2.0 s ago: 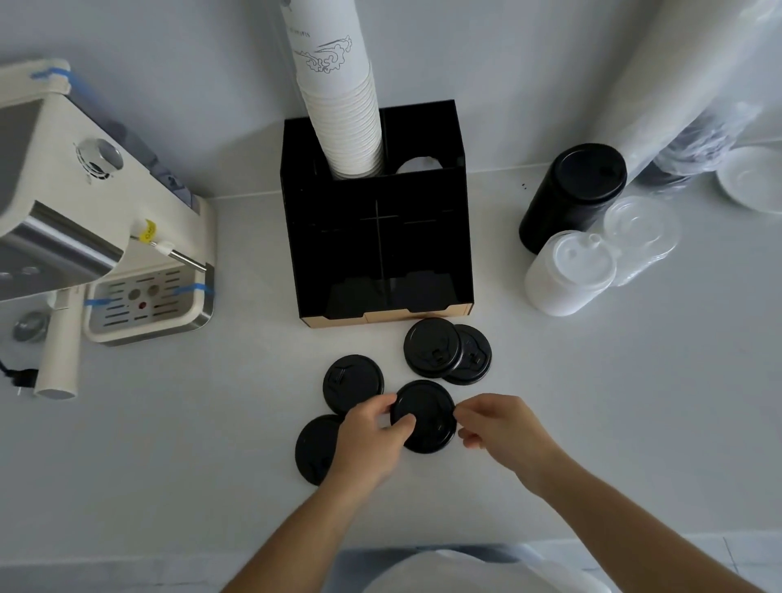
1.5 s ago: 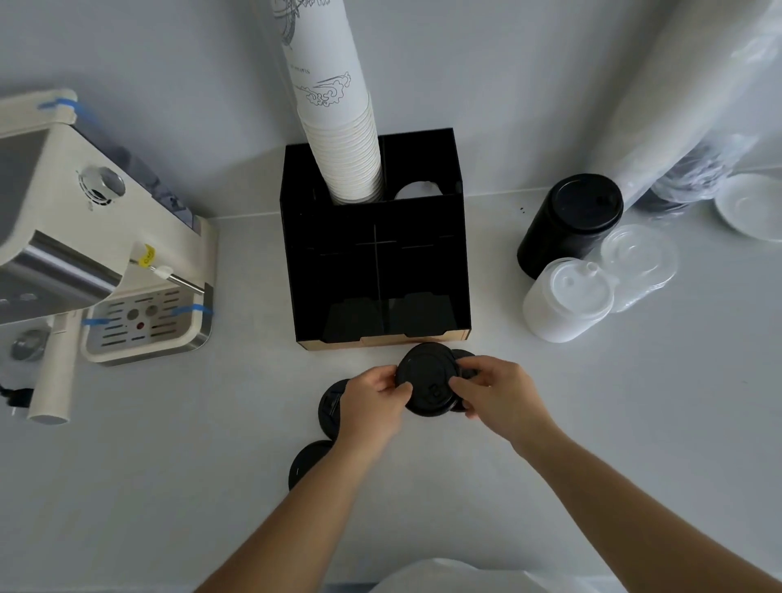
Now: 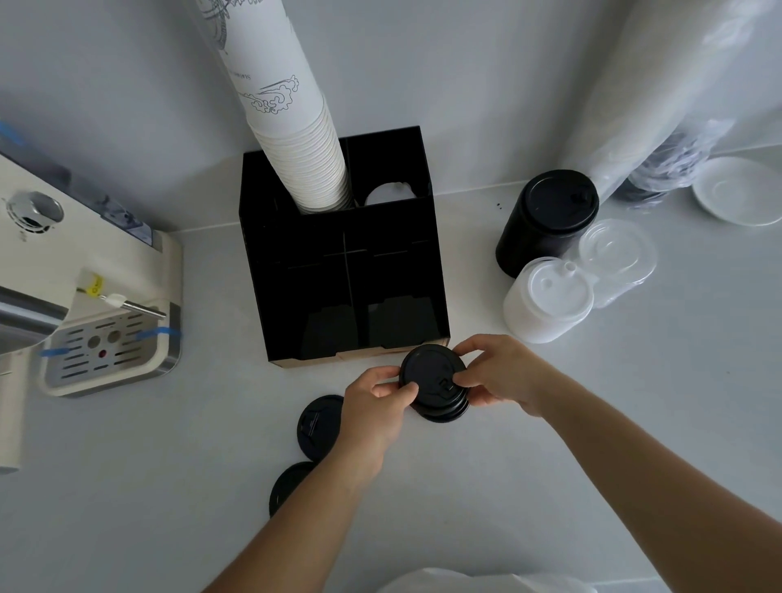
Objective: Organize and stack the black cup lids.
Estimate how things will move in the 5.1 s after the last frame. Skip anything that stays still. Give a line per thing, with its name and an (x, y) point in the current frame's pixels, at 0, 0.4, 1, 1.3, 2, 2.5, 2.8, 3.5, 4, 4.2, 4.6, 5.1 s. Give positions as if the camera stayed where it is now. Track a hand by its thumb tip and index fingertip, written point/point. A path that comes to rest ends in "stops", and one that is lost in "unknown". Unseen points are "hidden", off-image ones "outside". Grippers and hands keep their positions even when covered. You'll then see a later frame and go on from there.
black cup lid: (433, 377) (438, 385) (440, 387) (438, 386) (436, 393) (435, 396) (432, 392) (429, 392) (422, 409) (426, 408) (430, 397) (421, 409)
black cup lid: (437, 405) hidden hidden hidden hidden hidden hidden hidden (433, 372) (433, 373) (430, 375) (427, 377)
left hand: (414, 383)/(405, 368) (422, 392)/(408, 374) (434, 412)/(438, 343) (436, 412)/(431, 347) (454, 414)/(421, 371) (430, 395)/(414, 362) (424, 388)/(414, 361) (415, 381)/(408, 356) (414, 384)/(412, 362) (417, 392)/(411, 363) (419, 383)/(409, 357) (406, 398)/(401, 370)
right hand: (460, 384)/(452, 363) (464, 383)/(460, 370) (467, 386)/(458, 376) (465, 386)/(460, 372) (457, 392)/(459, 382) (455, 393)/(463, 388) (460, 386)/(456, 385) (454, 383)/(454, 382) (447, 403)/(449, 400) (451, 403)/(454, 400) (457, 391)/(455, 385) (446, 405)/(447, 398)

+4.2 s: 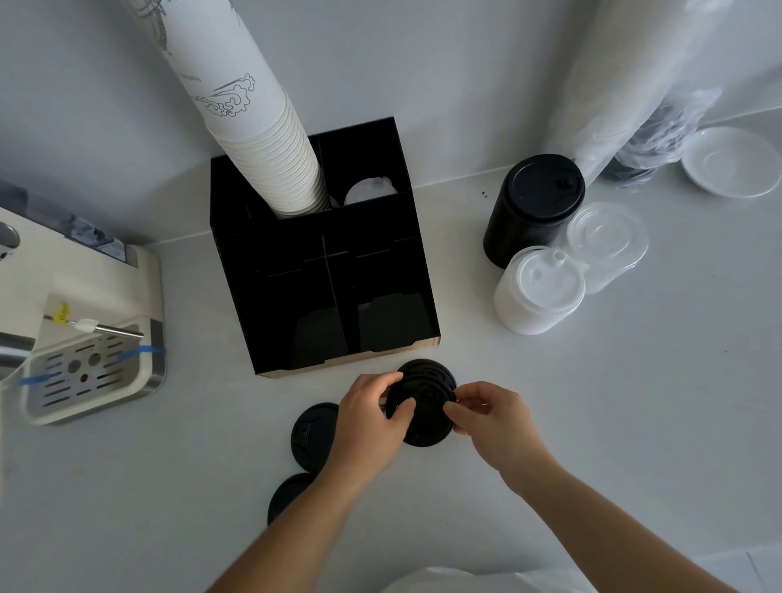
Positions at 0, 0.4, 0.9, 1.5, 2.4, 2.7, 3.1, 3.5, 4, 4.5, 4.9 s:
black cup lid: (420, 411) (423, 399) (415, 413) (409, 417) (419, 405) (418, 406) (417, 423) (385, 448) (326, 447) (313, 440) (316, 441)
left hand: (410, 395)/(402, 365) (412, 386)/(400, 359) (399, 402)/(392, 373) (395, 394)/(384, 366) (410, 381)/(407, 367) (405, 382)/(400, 378) (399, 414)/(394, 406) (364, 458)/(360, 443) (315, 476)/(324, 483) (310, 460)/(318, 463) (305, 458)/(307, 452)
right hand: (446, 404)/(448, 400) (451, 390)/(448, 385) (440, 406)/(441, 399) (436, 415)/(438, 403) (444, 391)/(441, 389) (444, 395)/(441, 395) (437, 406)/(436, 396) (398, 418)/(393, 411) (331, 417)/(326, 412) (322, 413)/(314, 404) (328, 417)/(323, 403)

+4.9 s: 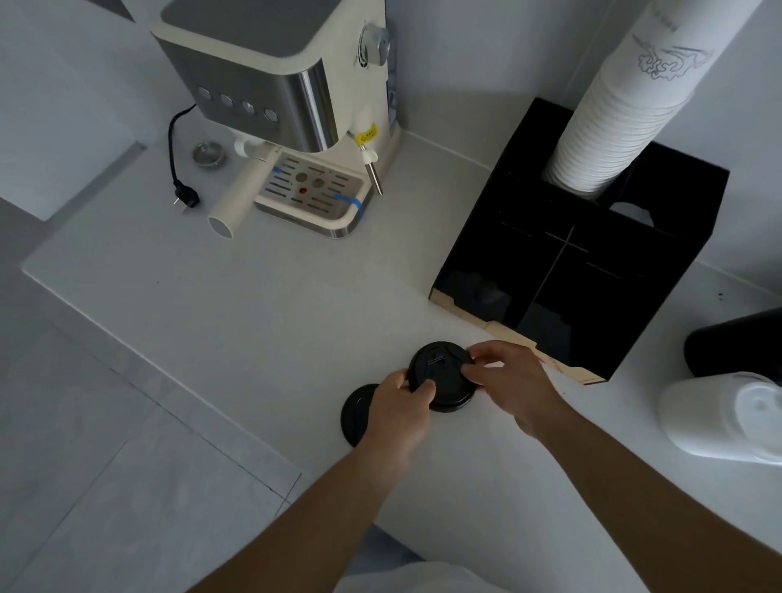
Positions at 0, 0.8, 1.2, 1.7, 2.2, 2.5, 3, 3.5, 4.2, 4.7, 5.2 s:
black cup lid: (441, 374) (395, 472) (376, 475) (360, 435) (384, 383) (376, 397) (372, 412) (362, 415) (396, 404) (434, 402) (478, 371)
left hand: (430, 378)/(426, 375) (373, 478)/(364, 456) (353, 467)/(346, 445) (354, 418)/(363, 386) (364, 391)/(363, 367) (361, 390)/(362, 373) (360, 389)/(366, 376) (352, 400)/(356, 392) (375, 406)/(378, 384) (422, 394)/(438, 359) (446, 376)/(453, 340)
right hand: (463, 364)/(465, 350) (421, 463)/(425, 444) (402, 476)/(402, 443) (389, 405)/(394, 386) (408, 386)/(421, 365) (402, 407)/(403, 400) (391, 429)/(396, 429) (386, 422)/(384, 427) (410, 412)/(438, 379) (440, 403)/(468, 347) (498, 392)/(513, 347)

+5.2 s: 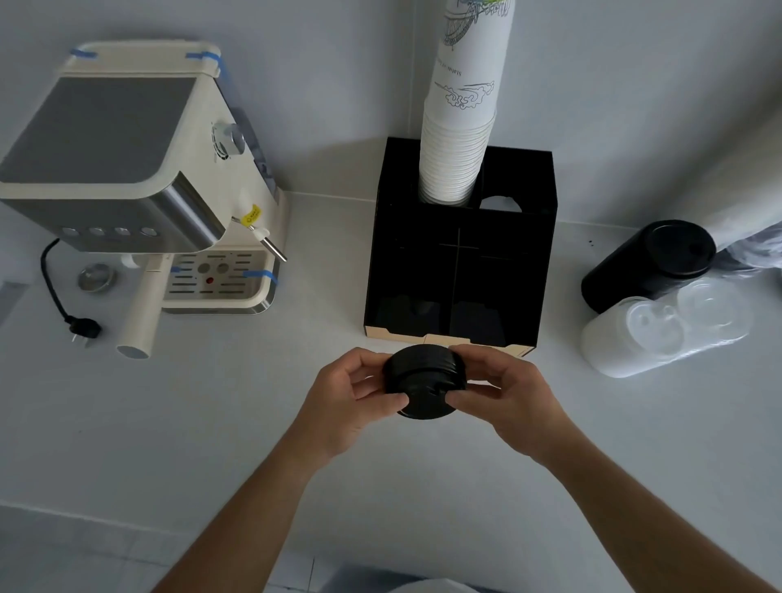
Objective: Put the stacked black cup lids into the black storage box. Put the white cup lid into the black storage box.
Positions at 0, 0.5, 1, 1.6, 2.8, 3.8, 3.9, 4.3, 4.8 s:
black cup lid: (425, 388) (427, 344) (426, 308) (414, 293) (410, 303) stops
left hand: (401, 403)/(396, 369) (413, 361)/(404, 306) (412, 299)/(406, 279) (400, 298)/(394, 300) (373, 279)/(381, 297) (525, 327)/(535, 334) (554, 326)/(558, 332) (663, 316)/(606, 321) (645, 322)/(635, 334)
right hand: (449, 398)/(444, 356) (449, 352)/(440, 318) (447, 302)/(441, 276) (414, 280)/(410, 258) (419, 278)/(426, 283) (714, 368)/(662, 371) (713, 378)/(682, 374) (697, 350)/(685, 346) (676, 344)/(656, 340)

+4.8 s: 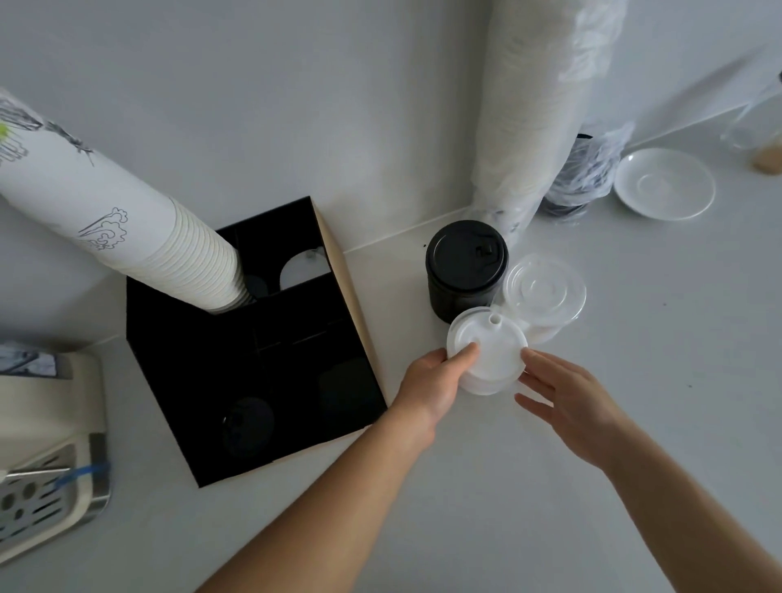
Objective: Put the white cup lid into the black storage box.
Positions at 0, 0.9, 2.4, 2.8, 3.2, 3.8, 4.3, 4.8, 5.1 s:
stack of white cup lids: (487, 348) (433, 388) (275, 233) (277, 239) (292, 249) (282, 249) stops
left hand: (479, 344)/(480, 356) (425, 433)/(411, 389) (228, 219)/(246, 225) (236, 222)/(253, 233) (274, 257)/(274, 247) (258, 270)/(257, 259) (256, 339)/(283, 319) (400, 358)/(417, 356) (458, 338)/(466, 341)
right hand: (521, 352)/(503, 352) (470, 402)/(450, 379) (262, 222)/(268, 181) (259, 229)/(271, 183) (287, 245)/(300, 217) (289, 237)/(295, 220) (418, 276)/(397, 274) (625, 275)/(598, 275) (616, 259)/(600, 261)

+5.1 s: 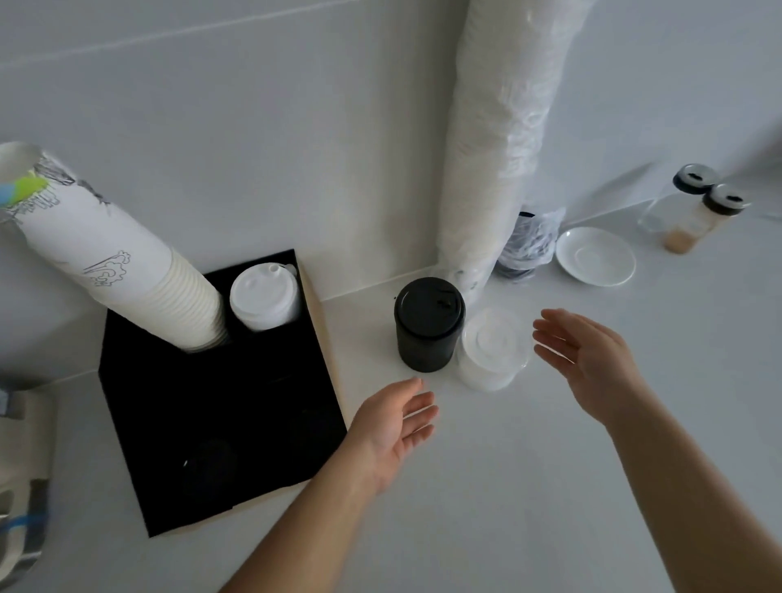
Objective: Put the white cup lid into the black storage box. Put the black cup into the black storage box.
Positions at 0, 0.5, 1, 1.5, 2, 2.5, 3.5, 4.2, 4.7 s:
stack of translucent cup lids: (494, 348) (494, 346) (500, 364) (488, 399) (390, 445) (274, 441) (276, 435) stops
left hand: (421, 381)/(428, 385) (481, 348)/(473, 357) (483, 369)/(479, 378) (467, 412)/(456, 413) (357, 471)/(357, 453) (254, 472)/(267, 470) (271, 467)/(263, 472) (247, 482)/(249, 459) (321, 407)/(333, 396)
right hand: (552, 315)/(540, 317) (500, 325)/(491, 322) (509, 342)/(497, 344) (502, 376)/(489, 370) (402, 434)/(396, 413) (275, 412)/(270, 397) (277, 416)/(287, 374) (328, 402)/(325, 393) (460, 319)/(449, 313)

